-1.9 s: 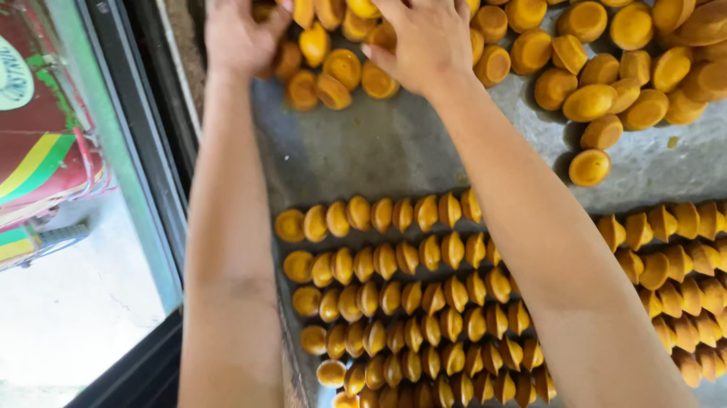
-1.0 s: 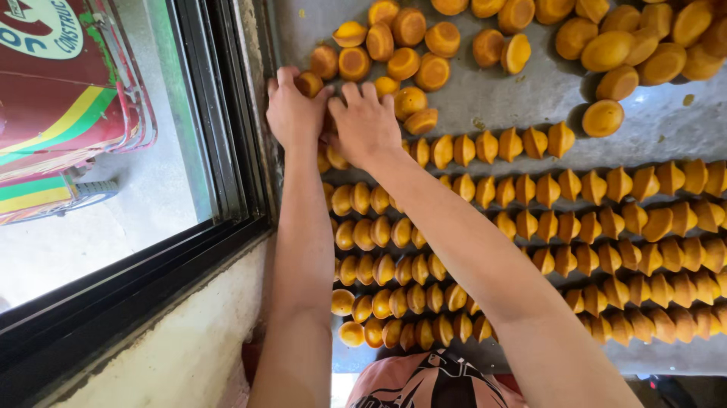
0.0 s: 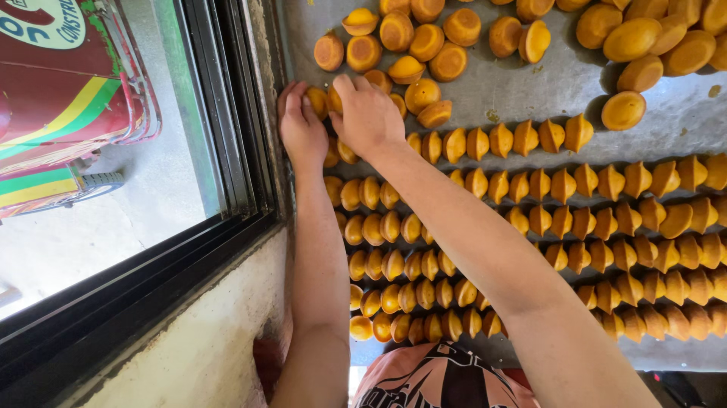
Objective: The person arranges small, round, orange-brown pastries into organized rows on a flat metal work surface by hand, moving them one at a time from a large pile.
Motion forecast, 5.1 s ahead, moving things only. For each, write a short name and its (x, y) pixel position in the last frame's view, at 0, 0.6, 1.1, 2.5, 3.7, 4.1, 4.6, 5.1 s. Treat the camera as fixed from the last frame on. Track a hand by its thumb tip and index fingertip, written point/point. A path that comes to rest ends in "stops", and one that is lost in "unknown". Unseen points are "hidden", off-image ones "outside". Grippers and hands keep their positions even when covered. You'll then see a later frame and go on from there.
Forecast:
round orange pastry: (315, 103) (338, 114) stops
round orange pastry: (335, 100) hidden hidden (405, 116) stops
round orange pastry: (376, 83) (384, 88) (395, 98) hidden hidden (468, 118) stops
round orange pastry: (394, 105) (399, 111) (406, 116) hidden hidden hidden (476, 119) (476, 119)
round orange pastry: (406, 69) (406, 69) (406, 69) (456, 93) (470, 120) hidden hidden hidden
round orange pastry: (423, 95) (423, 95) (423, 95) (467, 107) (462, 115) (458, 124) stops
round orange pastry: (448, 61) (448, 61) (448, 61) (448, 61) (448, 61) (471, 75) (481, 77) (484, 100)
round orange pastry: (435, 113) (435, 113) (435, 113) hidden hidden (514, 127) (565, 101) (538, 103)
left hand: (304, 98)/(304, 83) (367, 105)/(376, 64) (377, 105)/(404, 72) (427, 118)/(434, 69) (437, 141)/(458, 68) (471, 100)/(496, 54) (486, 84)/(503, 48) (485, 118)/(492, 86)
right hand: (334, 117)/(342, 88) (396, 122)/(411, 91) (404, 125)/(411, 92) (463, 126)/(476, 97) (458, 104)/(471, 100) (484, 137)/(502, 105) (527, 119)/(546, 91) (504, 114)/(517, 95)

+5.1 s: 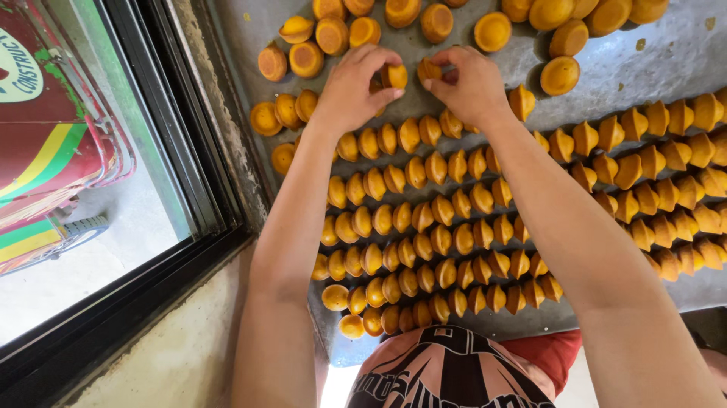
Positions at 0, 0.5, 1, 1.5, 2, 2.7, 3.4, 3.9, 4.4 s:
round orange pastry: (394, 77) (366, 165) stops
round orange pastry: (428, 71) (387, 162) stops
round orange pastry: (365, 33) (365, 33) (381, 41) (419, 74) (427, 89) (438, 121) stops
round orange pastry: (436, 22) (436, 22) (450, 56) (450, 70) (447, 82) (460, 115) stops
left hand: (402, 94)/(401, 61) (385, 95)/(380, 51) (370, 47)/(385, 28) (429, 92)/(419, 56) (432, 110)/(431, 70) (391, 62)/(375, 36) (394, 90)/(388, 81) (394, 90)/(393, 78) outside
right hand: (428, 85)/(437, 64) (432, 52)/(444, 34) (437, 65)/(461, 44) (447, 80)/(465, 66) (446, 89)/(458, 75) (465, 63)/(468, 56) (445, 76)/(443, 83) (606, 224)/(600, 222) (620, 199)/(628, 184)

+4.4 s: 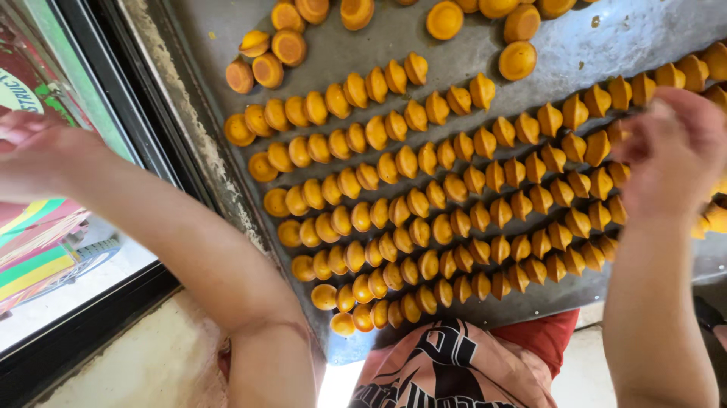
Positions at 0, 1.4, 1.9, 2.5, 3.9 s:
round orange pastry: (239, 77) (259, 77) (256, 77) hidden (258, 76)
round orange pastry: (268, 70) (284, 64) (280, 72) stops
round orange pastry: (254, 43) (254, 43) (254, 43) (252, 6) (304, 61)
round orange pastry: (289, 46) (289, 46) (289, 46) (344, 19) (328, 56)
left hand: outside (259, 77)/(249, 58) (255, 76)/(248, 58) (283, 29)/outside outside
right hand: (643, 114)/(651, 98) (287, 79)/(282, 56) (274, 88)/(275, 51) (338, 35)/outside outside

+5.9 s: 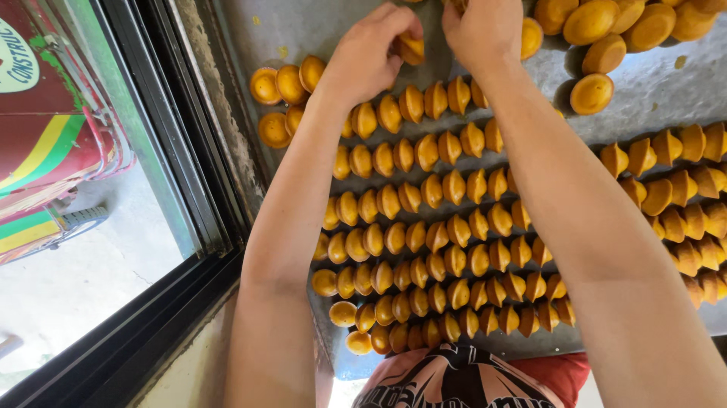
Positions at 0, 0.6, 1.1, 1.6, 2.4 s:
round orange pastry: (409, 48) (413, 59) (448, 90) stops
round orange pastry: (457, 6) (456, 22) (475, 89) stops
round orange pastry: hidden hidden (449, 6) (454, 32) (462, 77)
round orange pastry: (528, 37) (528, 37) (547, 59) (547, 63) (492, 72)
left hand: (396, 59)/(411, 31) (413, 79)/(422, 25) (452, 24)/outside unknown
right hand: (450, 13)/(458, 4) (439, 39)/(449, 11) (528, 70)/(554, 44) (529, 75)/(544, 51) (577, 104)/(593, 83)

